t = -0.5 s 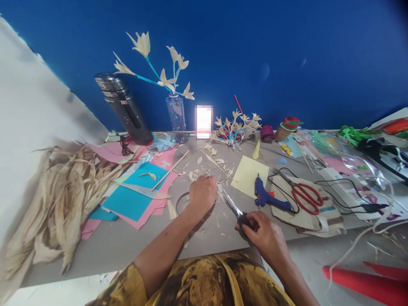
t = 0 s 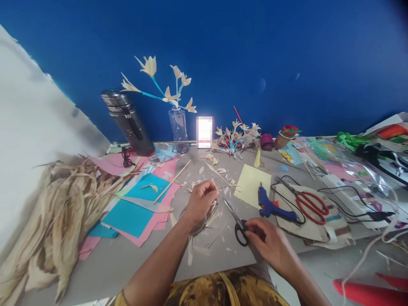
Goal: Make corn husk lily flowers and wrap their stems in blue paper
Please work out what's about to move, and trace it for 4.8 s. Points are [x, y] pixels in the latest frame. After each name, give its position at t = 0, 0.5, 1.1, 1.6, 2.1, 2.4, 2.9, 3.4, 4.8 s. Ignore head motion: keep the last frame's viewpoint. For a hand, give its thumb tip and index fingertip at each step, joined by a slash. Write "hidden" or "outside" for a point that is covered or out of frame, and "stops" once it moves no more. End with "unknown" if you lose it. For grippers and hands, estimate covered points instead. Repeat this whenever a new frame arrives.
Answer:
thin corn husk strip: [217, 190] [231, 202] [237, 206] [228, 197] [230, 196] [232, 198] [228, 195] [230, 196] [232, 201]
left hand: [217, 194]/[216, 198] [230, 214]/[229, 215] [240, 213]/[235, 216] [234, 203]/[232, 206] [235, 200]/[235, 206] [236, 201]/[236, 207] [224, 198]/[230, 202] [221, 198]/[226, 204] [230, 199]/[231, 204]
right hand: [248, 230]/[246, 230] [232, 199]/[230, 199] [241, 196]/[242, 201] [228, 197]/[231, 206] [230, 198]/[225, 197] [232, 199]/[228, 199] [233, 196]/[229, 199] [237, 196]/[233, 200] [238, 203]/[236, 209]

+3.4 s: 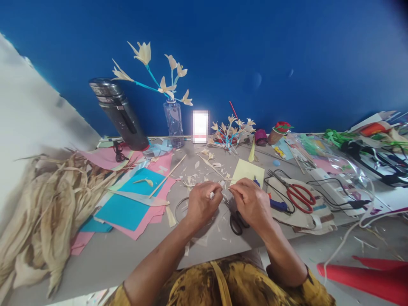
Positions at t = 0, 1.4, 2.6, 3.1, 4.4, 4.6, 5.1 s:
left hand: [217, 191]/[222, 197] [226, 192]/[226, 196] [219, 187]/[222, 191] [223, 188]/[216, 189] [220, 184]/[218, 190] [223, 188]/[220, 195] [229, 193]/[224, 205]
right hand: [232, 189]/[228, 192] [233, 195]/[231, 201] [226, 185]/[222, 187] [224, 187]/[221, 189] [235, 178]/[229, 186] [223, 186]/[220, 186] [224, 186]/[227, 197]

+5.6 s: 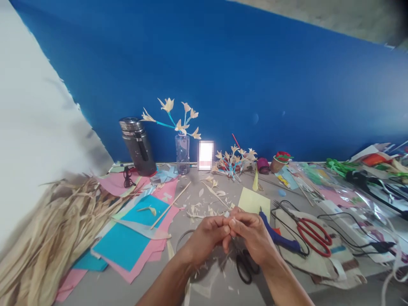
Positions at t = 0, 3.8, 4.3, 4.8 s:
thin corn husk strip: [229, 220] hidden hidden [217, 215]

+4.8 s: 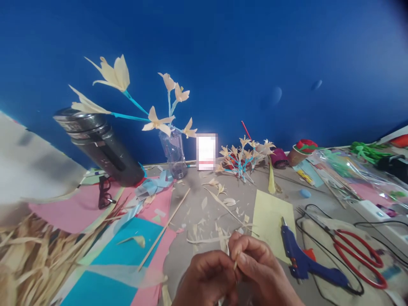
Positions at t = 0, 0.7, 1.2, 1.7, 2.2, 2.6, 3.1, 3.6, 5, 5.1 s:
blue hot glue gun: [300, 259] [300, 259] [300, 259] [301, 258] [297, 251] [314, 246] [303, 250] outside [343, 281] [311, 283]
yellow paper sheet: [273, 221] [273, 221] [273, 221] [273, 221] [273, 221] [280, 213] [292, 225] [288, 227] [287, 223] [287, 223]
thin corn husk strip: [233, 261] [245, 261] [229, 274] [241, 271] [253, 266] [258, 260] hidden hidden [262, 229] [263, 234]
left hand: [239, 270]/[237, 287] [244, 282]/[236, 281] [235, 284]/[227, 271] [250, 292]/[237, 279] [253, 277]/[249, 281] [258, 273]/[254, 274] [276, 265]/[284, 275] [269, 249]/[275, 258] [267, 238]/[265, 240] [266, 236]/[262, 236]
right hand: [240, 258]/[236, 263] [265, 257]/[255, 259] [259, 305]/outside [325, 278]/[314, 263] [323, 272]/[316, 256] [332, 269]/[324, 246] [323, 275]/[313, 248] outside outside/[338, 278] outside/[318, 285]

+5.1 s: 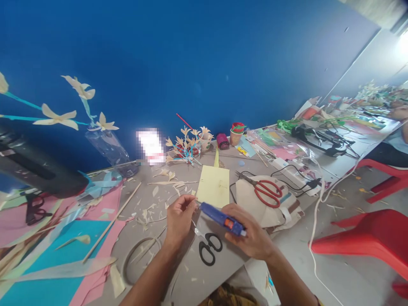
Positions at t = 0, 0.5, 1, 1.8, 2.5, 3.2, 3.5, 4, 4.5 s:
blue hot glue gun: [225, 220] [223, 216] [221, 215] [220, 216] [220, 215] [227, 212] [232, 201] [219, 210] [219, 212]
thin corn husk strip: [196, 200] [196, 198] [197, 200] [197, 201] [197, 200] [196, 199] [192, 197] [192, 197] [204, 207]
left hand: [197, 201]/[197, 202] [197, 200]/[196, 203] [199, 202]/[198, 204] [198, 203]/[196, 205] [198, 203]/[197, 205] [197, 203]/[195, 205] [194, 202]/[191, 203] [193, 202]/[191, 205] [202, 209]/[205, 213]
right hand: [225, 237]/[222, 217] [224, 227]/[218, 218] [223, 227]/[219, 223] [222, 226]/[221, 222] [222, 227]/[220, 222] [226, 224]/[222, 220] [236, 215]/[232, 202] [229, 216]/[225, 203] [217, 206]/[216, 204]

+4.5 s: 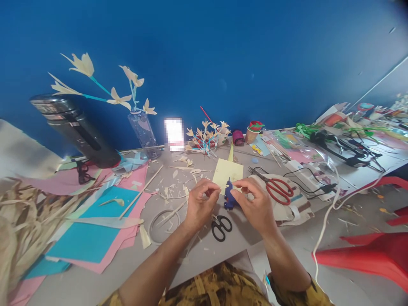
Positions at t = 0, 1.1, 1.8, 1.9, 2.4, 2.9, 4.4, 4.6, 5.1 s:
thin corn husk strip: [221, 189] [221, 190] [160, 163] [158, 163] [159, 172] [163, 173] [171, 174] [175, 173] [178, 181]
small corn husk petal: [196, 171] [196, 171] [196, 171] [196, 171] [196, 171] hidden [184, 177] [183, 180] [185, 184]
left hand: [219, 190]/[221, 194] [219, 191]/[218, 196] [166, 168]/[162, 171] [165, 170]/[160, 173] [164, 178]/[161, 179] [167, 180]/[164, 181] [173, 180]/[171, 182] [176, 182]/[176, 182] [182, 186]/[179, 187]
right hand: [233, 190]/[232, 188] [235, 184]/[232, 185] [233, 181]/[233, 188] [221, 175]/[222, 182] [208, 177]/[208, 177] [200, 171]/[202, 166] [188, 177]/[190, 178] [187, 181]/[188, 180] [189, 182]/[188, 179]

